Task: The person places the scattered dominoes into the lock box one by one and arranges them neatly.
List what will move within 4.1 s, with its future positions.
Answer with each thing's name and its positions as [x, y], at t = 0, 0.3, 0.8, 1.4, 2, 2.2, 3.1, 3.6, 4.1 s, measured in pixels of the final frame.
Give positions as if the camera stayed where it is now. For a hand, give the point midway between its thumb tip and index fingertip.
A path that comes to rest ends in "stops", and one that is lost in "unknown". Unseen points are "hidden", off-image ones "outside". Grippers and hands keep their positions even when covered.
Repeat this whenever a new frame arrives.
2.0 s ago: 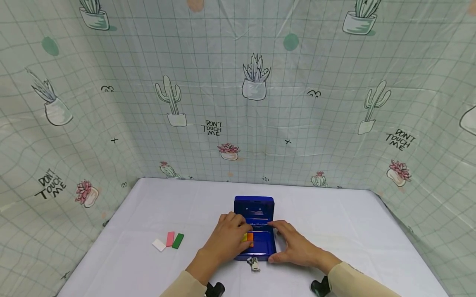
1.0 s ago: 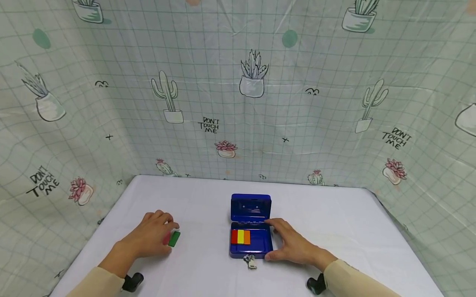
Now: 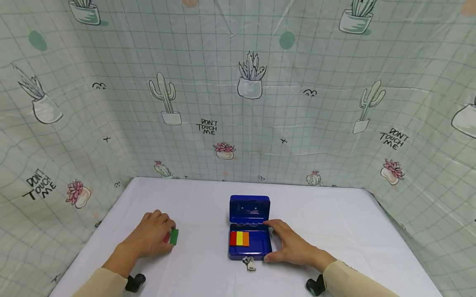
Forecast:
green domino: [174, 237] [182, 229] [207, 224] [249, 232] [256, 237] [256, 237] stops
left hand: [177, 235] [184, 227] [209, 222] [250, 232] [257, 235] [257, 235] [252, 237] stops

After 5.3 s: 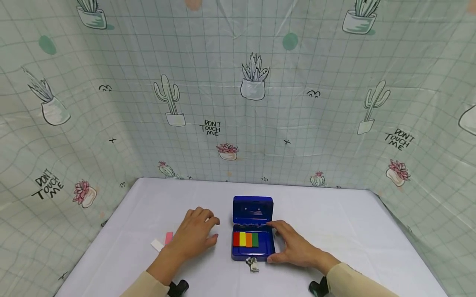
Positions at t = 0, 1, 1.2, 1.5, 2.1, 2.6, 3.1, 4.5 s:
pink domino: [169, 238] [169, 238] [169, 239] [169, 239] [175, 234] [191, 228] [222, 226] [263, 238]
left hand: [221, 228] [171, 237] [171, 238] [171, 238] [177, 232] [192, 226] [223, 225] [262, 236]

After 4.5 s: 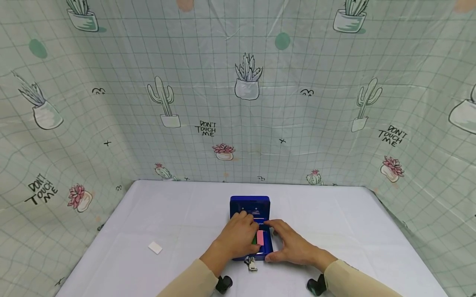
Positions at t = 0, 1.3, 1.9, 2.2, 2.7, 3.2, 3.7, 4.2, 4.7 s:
left hand: [260, 235] [258, 236] [258, 235] [260, 233] [253, 230] [210, 228] [168, 237] [158, 245] [158, 245]

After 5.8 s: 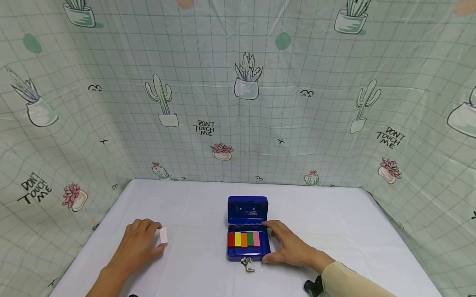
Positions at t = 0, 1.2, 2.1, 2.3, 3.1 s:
white domino: [163, 236] [247, 229] [264, 237] stops
left hand: [165, 234] [248, 227] [263, 235] stops

